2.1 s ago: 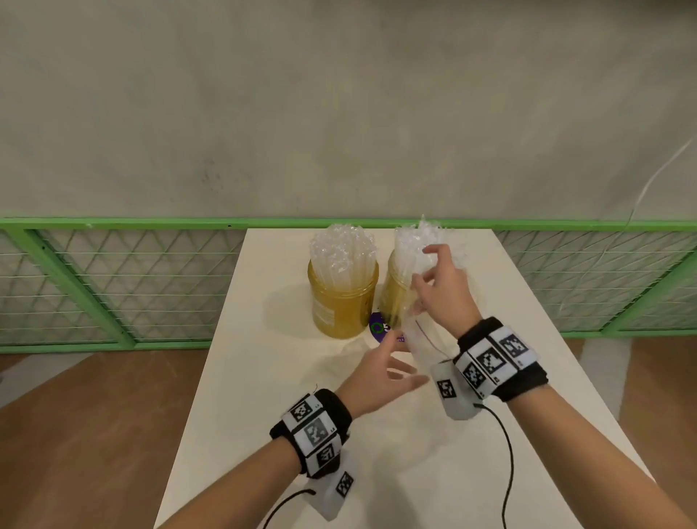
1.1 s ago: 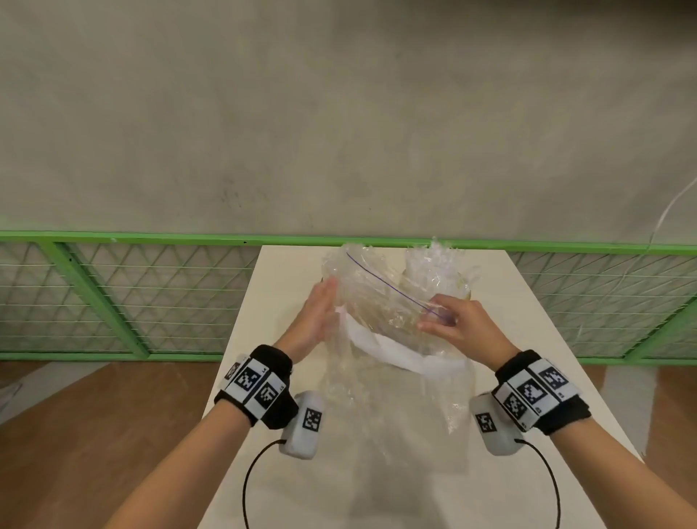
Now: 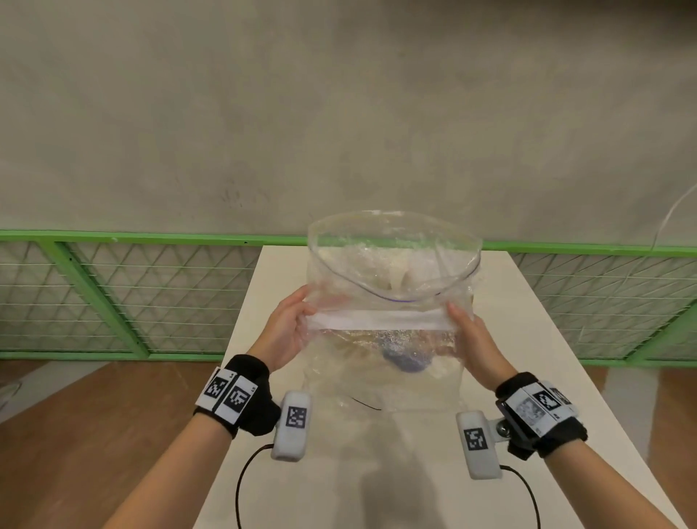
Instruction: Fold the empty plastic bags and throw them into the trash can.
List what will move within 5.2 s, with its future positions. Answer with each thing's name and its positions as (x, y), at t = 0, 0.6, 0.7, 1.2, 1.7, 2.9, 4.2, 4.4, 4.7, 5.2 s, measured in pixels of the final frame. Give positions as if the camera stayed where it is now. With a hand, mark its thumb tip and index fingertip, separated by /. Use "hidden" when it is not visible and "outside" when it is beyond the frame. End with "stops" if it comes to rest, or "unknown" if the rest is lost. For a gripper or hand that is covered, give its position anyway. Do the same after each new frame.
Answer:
large clear zip bag with white stripe: (390, 322) (397, 325) (395, 322) (403, 324) (393, 333) (388, 312) (395, 340) (392, 351) (396, 351) (383, 318)
left hand: (315, 311)/(330, 284) (330, 301)/(342, 288) (329, 300)/(334, 276) (324, 307)/(335, 273) (327, 294)/(342, 280) (342, 321)/(341, 304) (367, 300)/(368, 281) (348, 293)/(349, 284) (360, 294)/(361, 292) (371, 311)/(373, 312)
right hand: (442, 301)/(429, 300) (452, 309)/(441, 293) (448, 310)/(442, 287) (450, 306)/(446, 305) (451, 322)/(459, 335) (438, 309)/(434, 302) (391, 295)/(408, 278) (396, 295)/(408, 289) (399, 305)/(404, 309) (412, 290)/(412, 284)

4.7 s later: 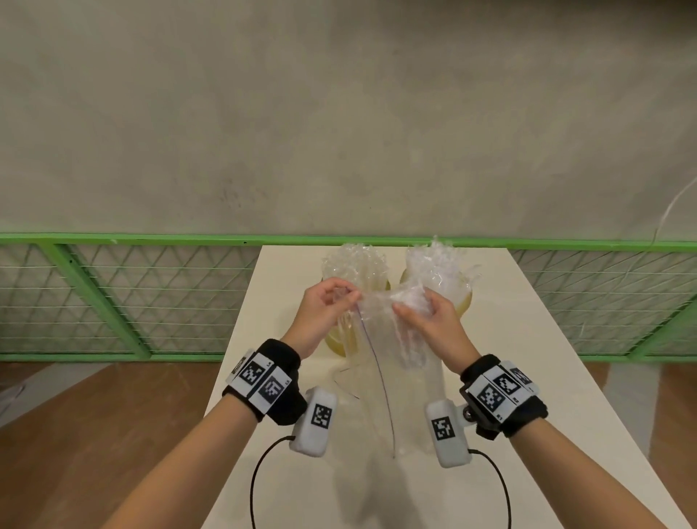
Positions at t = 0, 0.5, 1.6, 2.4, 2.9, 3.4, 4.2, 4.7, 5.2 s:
large clear zip bag with white stripe: (394, 349) (381, 316) (391, 334) (399, 317) (394, 323) (414, 315) (429, 326) (441, 356) (408, 340)
thin clear plastic bag with dark line: (354, 384) (354, 384) (354, 384) (354, 384) (354, 384) (354, 384) (354, 384) (384, 376) (395, 331)
left hand: (358, 292)/(358, 290) (369, 309)/(371, 310) (341, 312)/(353, 322) (365, 330)/(374, 302) (354, 318)/(369, 316) (367, 333)/(392, 324) (342, 330)/(344, 325) (365, 443)/(374, 380) (393, 336)/(399, 332)
right hand: (397, 303)/(402, 307) (409, 288)/(410, 281) (409, 320)/(400, 310) (415, 316)/(411, 305) (428, 326)/(418, 317) (415, 309)/(415, 299) (423, 323)/(420, 320) (438, 362)/(433, 359) (404, 339)/(406, 337)

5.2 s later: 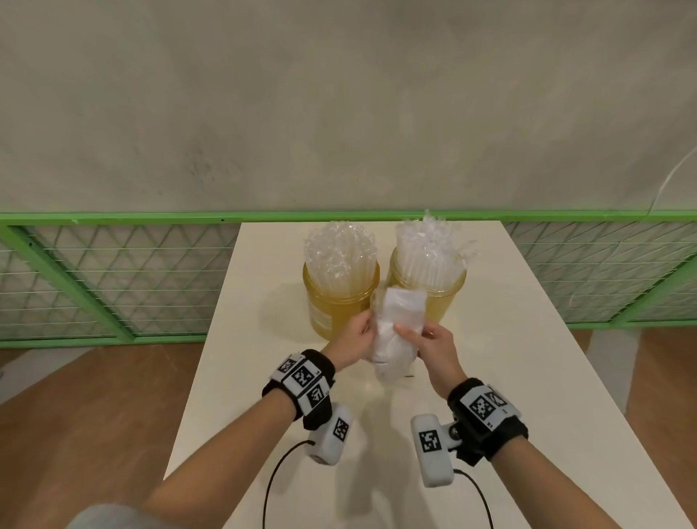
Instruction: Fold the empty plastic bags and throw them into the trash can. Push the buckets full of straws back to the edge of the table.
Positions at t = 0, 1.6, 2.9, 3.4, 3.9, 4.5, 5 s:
yellow bucket of clear straws: (341, 284) (341, 284) (341, 284) (341, 284) (341, 284) (342, 286) (262, 205)
yellow bucket of white wrapped straws: (427, 275) (427, 275) (427, 275) (427, 275) (427, 275) (416, 280) (346, 201)

